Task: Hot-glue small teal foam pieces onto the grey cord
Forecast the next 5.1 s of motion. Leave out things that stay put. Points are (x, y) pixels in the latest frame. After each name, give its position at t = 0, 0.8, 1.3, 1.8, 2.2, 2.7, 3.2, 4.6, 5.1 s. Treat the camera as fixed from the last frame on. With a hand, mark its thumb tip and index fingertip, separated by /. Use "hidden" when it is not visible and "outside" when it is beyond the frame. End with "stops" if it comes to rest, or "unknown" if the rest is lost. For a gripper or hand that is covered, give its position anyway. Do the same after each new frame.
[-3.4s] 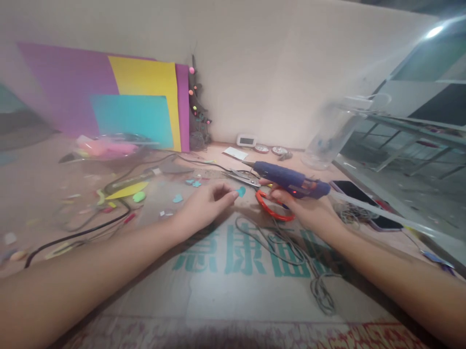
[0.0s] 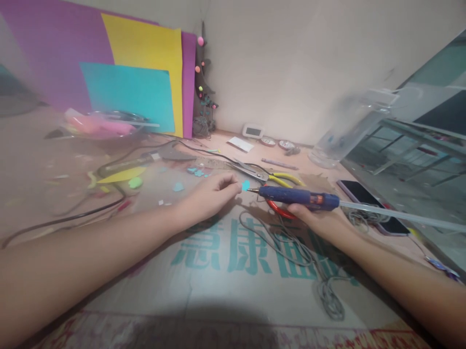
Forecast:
dark blue hot glue gun: (297, 197) (298, 193) (296, 198) (296, 196) (297, 196) (297, 193) (335, 147) (300, 191) (297, 194)
right hand: (281, 202)/(275, 197) (285, 196)/(283, 190) (281, 203)/(278, 200) (282, 202)/(280, 202) (282, 201)/(278, 201) (284, 197)/(282, 189) (325, 153)/(305, 174) (286, 197)/(286, 201) (283, 201)/(288, 206)

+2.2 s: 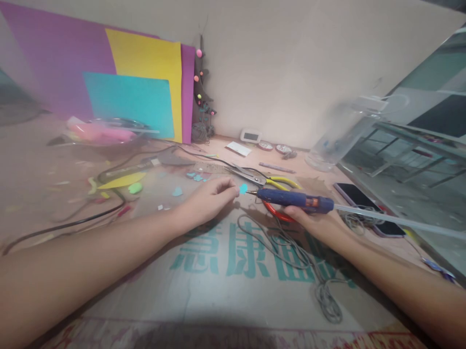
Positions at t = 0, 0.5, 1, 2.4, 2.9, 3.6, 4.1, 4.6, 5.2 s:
dark blue hot glue gun: (293, 199) (294, 196) (331, 150) (297, 194) (292, 197) stops
right hand: (279, 205)/(275, 205) (281, 200)/(279, 193) (318, 158)/(300, 178) (282, 200)/(283, 204) (279, 205)/(285, 209) (279, 203)/(280, 203) (278, 204)/(280, 205) (278, 203)/(281, 204) (280, 200)/(279, 195)

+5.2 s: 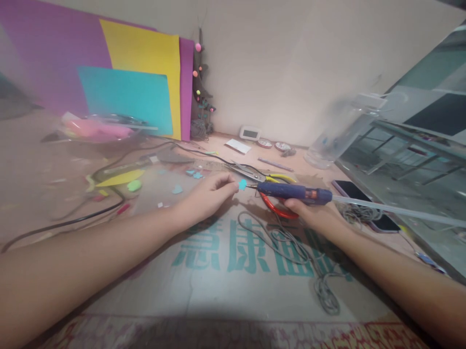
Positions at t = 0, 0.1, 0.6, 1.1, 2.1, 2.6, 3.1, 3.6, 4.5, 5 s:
dark blue hot glue gun: (293, 192) (293, 191) (294, 188) (308, 143) (259, 140) stops
small teal foam piece: (242, 184) (243, 184) (246, 189) (246, 191) (245, 188) (245, 188) (246, 190) (248, 195) (250, 201) (250, 202)
grey cord: (306, 258) (306, 258) (306, 258) (306, 258) (306, 258) (306, 258) (305, 248) (301, 247) (300, 252) (301, 253)
left hand: (240, 184)/(230, 196) (240, 184)/(229, 196) (243, 189)/(234, 198) (244, 190)/(233, 200) (243, 189)/(233, 199) (243, 189)/(231, 200) (244, 191)/(234, 201) (245, 195)/(237, 204) (246, 202)/(240, 211) (248, 203)/(241, 211)
right hand: (280, 197)/(279, 192) (280, 197)/(279, 192) (283, 193)/(295, 206) (303, 150)/(292, 163) (271, 153)/(272, 150) (287, 240)/(272, 243) (277, 202)/(279, 207) (269, 196)/(264, 198) (261, 205)/(256, 207) (259, 205)/(258, 203)

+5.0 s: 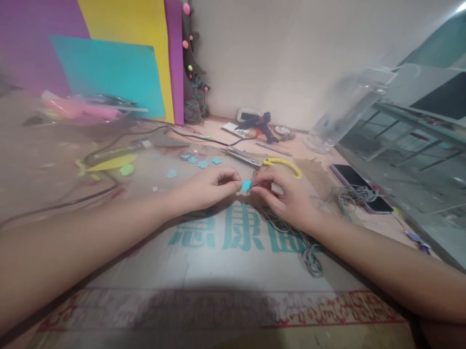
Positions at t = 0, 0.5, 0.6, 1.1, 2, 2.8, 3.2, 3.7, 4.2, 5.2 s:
small teal foam piece: (246, 185) (246, 185) (246, 186) (247, 187) (245, 176) (249, 182) (246, 176) (246, 175) (250, 181) (249, 178)
left hand: (243, 186)/(236, 194) (242, 186)/(236, 194) (241, 187)/(236, 195) (242, 188)/(238, 196) (240, 176)/(232, 186) (243, 183)/(237, 192) (241, 177)/(234, 188) (241, 177)/(234, 187) (242, 183)/(236, 192) (243, 181)/(236, 190)
right hand: (254, 187)/(254, 186) (253, 194)/(247, 177) (252, 195)/(246, 178) (251, 194)/(246, 180) (251, 185)/(244, 187) (249, 187)/(247, 188) (253, 181)/(259, 190) (254, 183)/(256, 187) (251, 189)/(250, 190) (259, 176)/(258, 184)

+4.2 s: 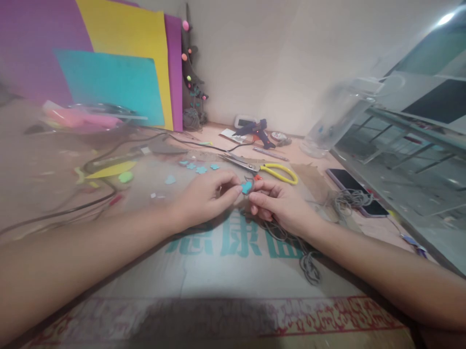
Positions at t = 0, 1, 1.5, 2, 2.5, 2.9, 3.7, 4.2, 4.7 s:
small teal foam piece: (247, 187) (246, 184) (247, 189) (247, 193) (247, 190) (247, 192) (247, 188) (248, 189) (241, 177)
left hand: (239, 189)/(234, 198) (240, 187)/(234, 196) (240, 189)/(235, 199) (242, 194)/(237, 203) (241, 191)/(236, 201) (241, 193)/(236, 202) (241, 189)/(235, 198) (242, 191)/(236, 200) (238, 178)/(228, 191)
right hand: (248, 195)/(248, 195) (255, 182)/(255, 190) (252, 186)/(250, 193) (251, 189)/(251, 192) (254, 186)/(252, 192) (250, 192)/(251, 192) (246, 198)/(248, 197) (246, 196)/(248, 199) (252, 188)/(259, 192)

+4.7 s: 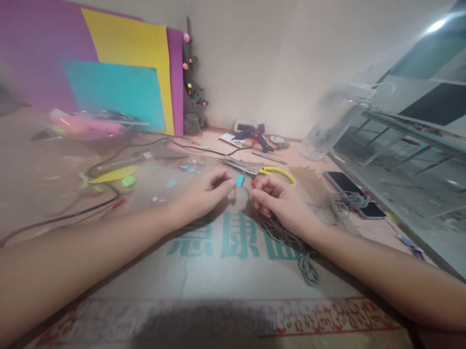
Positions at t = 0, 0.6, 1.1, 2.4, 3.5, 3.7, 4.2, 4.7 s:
small teal foam piece: (240, 180) (240, 182) (241, 183) (244, 190) (244, 188) (243, 187) (244, 191) (245, 195)
left hand: (237, 182)/(227, 194) (237, 182)/(229, 194) (238, 184)/(229, 195) (241, 192)/(236, 201) (239, 189)/(234, 198) (239, 188)/(233, 197) (236, 195)/(235, 201) (240, 197)/(239, 201)
right hand: (250, 191)/(257, 195) (257, 181)/(260, 185) (255, 186)/(254, 189) (261, 186)/(256, 187) (253, 194)/(246, 192) (264, 181)/(257, 164) (262, 179)/(255, 181) (250, 192)/(252, 198)

